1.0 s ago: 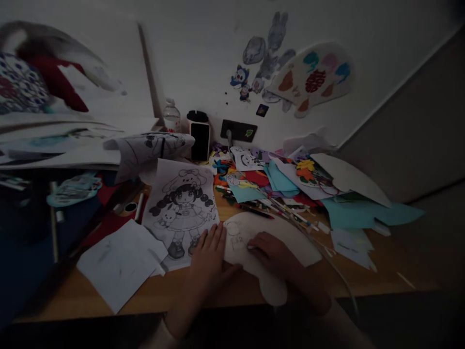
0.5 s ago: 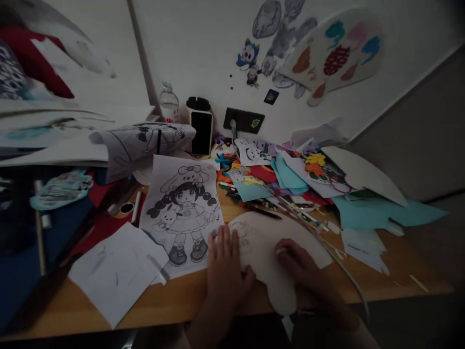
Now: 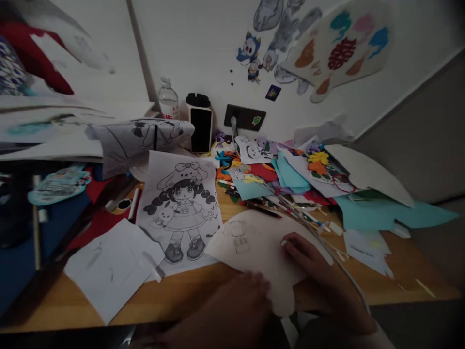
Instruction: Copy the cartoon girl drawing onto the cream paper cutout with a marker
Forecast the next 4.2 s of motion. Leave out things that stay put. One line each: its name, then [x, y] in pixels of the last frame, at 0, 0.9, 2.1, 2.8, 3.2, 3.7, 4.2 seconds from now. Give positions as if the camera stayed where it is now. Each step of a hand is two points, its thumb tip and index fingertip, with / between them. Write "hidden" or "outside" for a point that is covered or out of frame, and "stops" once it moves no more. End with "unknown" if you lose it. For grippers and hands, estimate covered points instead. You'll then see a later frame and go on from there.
cream fan-shaped paper cutout: [263, 250] [259, 241] hidden [255, 242] [257, 242] [265, 244] [262, 249]
small white eraser: [284, 243] [250, 240] [260, 232] [239, 246] [243, 234] hidden hidden
right hand: [286, 243]/[284, 244] [255, 241]/[247, 238] [258, 236]/[254, 232] [240, 246]/[236, 244] [243, 238]/[240, 236] unknown

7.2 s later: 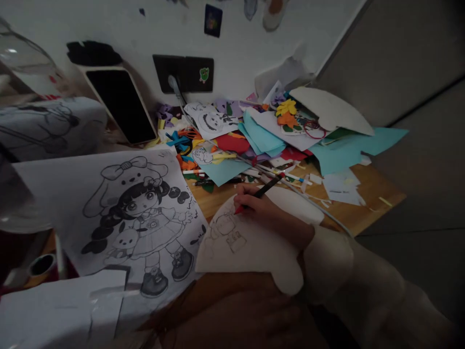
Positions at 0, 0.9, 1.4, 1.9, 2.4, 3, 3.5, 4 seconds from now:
cream fan-shaped paper cutout: [256, 242] [265, 237] [263, 239] [263, 232] [262, 232] [261, 233] [263, 233] [264, 229]
red and black marker pen: [259, 193] [227, 205] stops
small white eraser: hidden hidden hidden [249, 241] [248, 244] [244, 241] [249, 243] [233, 261]
left hand: [281, 343]/[299, 326] [272, 308]/[288, 293] [246, 283]/[248, 256] [236, 266]/[232, 217] [237, 272]/[231, 215] stops
right hand: [235, 199]/[245, 201] [264, 174]/[266, 169] [271, 179]/[268, 175] [254, 244]/[247, 239] [254, 242]/[243, 242] [254, 242]/[242, 242] [251, 245]/[242, 245] [242, 261]/[233, 258]

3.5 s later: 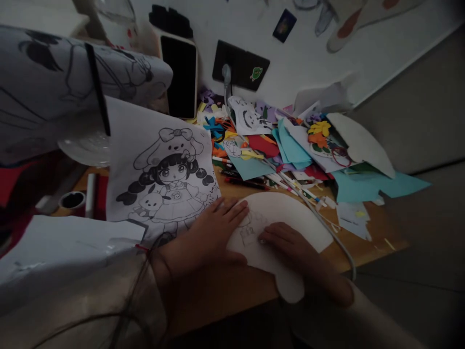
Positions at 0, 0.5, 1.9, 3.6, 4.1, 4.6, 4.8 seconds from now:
cream fan-shaped paper cutout: [275, 235] [275, 232] [273, 236] [261, 232] stops
red and black marker pen: [249, 198] [249, 198] [249, 198] [249, 198] [249, 198] [266, 174] [300, 170]
small white eraser: [262, 239] [245, 251] [298, 213] hidden hidden hidden hidden
left hand: [248, 264]/[250, 208] [248, 263]/[250, 208] [251, 253]/[247, 213] unknown
right hand: [265, 242]/[255, 239] [255, 253]/[245, 249] [300, 213]/[296, 212] [305, 219]/[296, 205] [261, 189]/[257, 185] [267, 184]/[265, 178] [279, 181]/[277, 177]

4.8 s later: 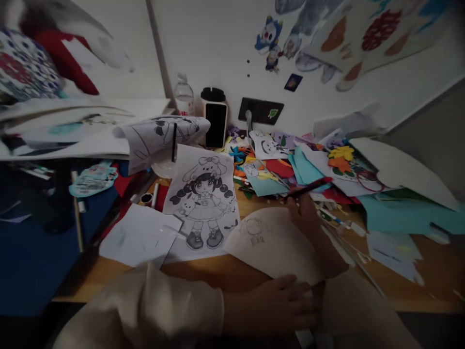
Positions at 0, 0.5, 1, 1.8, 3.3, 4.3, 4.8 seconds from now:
cream fan-shaped paper cutout: [275, 247] [277, 253] [274, 249] [277, 244] [273, 237] [281, 243] [279, 241]
red and black marker pen: [305, 190] [300, 225] [313, 211] [293, 209] stops
left hand: [301, 326]/[314, 319] [301, 319]/[313, 316] [302, 325]/[306, 314] [303, 315]/[316, 306] [296, 305]/[313, 290] [286, 301]/[295, 278] [279, 298]/[293, 277]
right hand: [289, 199]/[288, 195] [268, 224]/[275, 226] [288, 202]/[289, 217] [331, 203]/[327, 204] [331, 267]/[317, 240] [323, 208]/[323, 207] [328, 206]/[329, 206]

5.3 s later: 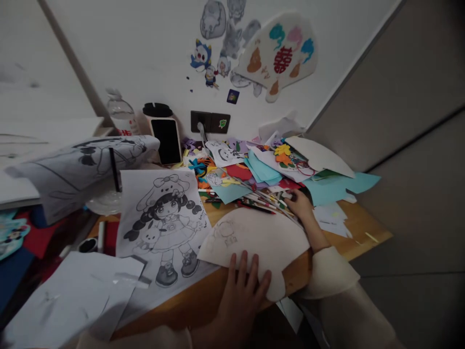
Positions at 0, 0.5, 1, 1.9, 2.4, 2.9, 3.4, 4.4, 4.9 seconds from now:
cream fan-shaped paper cutout: [254, 244] [257, 243] [257, 239] [255, 240] [257, 240] [252, 243] [260, 240] [254, 246] [263, 241]
small white eraser: hidden hidden [240, 248] [232, 250] [234, 249] [251, 233] [239, 238] [242, 242] [244, 243]
left hand: [267, 299]/[270, 272] [269, 314]/[265, 264] [236, 262]/[232, 223] [237, 263]/[229, 223] [236, 265]/[229, 222] [254, 298]/[266, 285] [235, 261]/[232, 222] [259, 330]/[263, 308] [225, 265]/[229, 220]

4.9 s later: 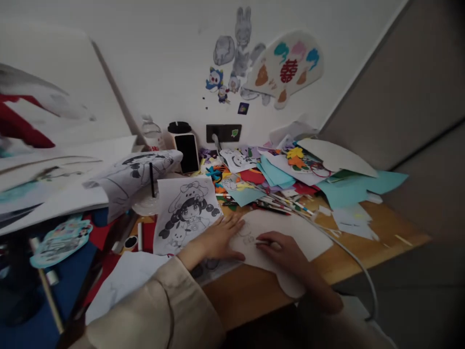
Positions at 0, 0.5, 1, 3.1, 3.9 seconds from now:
red and black marker pen: [274, 208] [274, 208] [274, 208] [274, 208] [273, 224]
small white eraser: [262, 242] [249, 244] [251, 247] hidden hidden
left hand: [244, 261]/[245, 221] [245, 261]/[247, 222] [245, 260]/[247, 222] [289, 308]/[301, 293] [287, 310]/[301, 297]
right hand: [259, 244]/[258, 240] [251, 248]/[246, 245] [250, 248]/[247, 245] [276, 206]/[274, 202] [247, 234]/[256, 231]

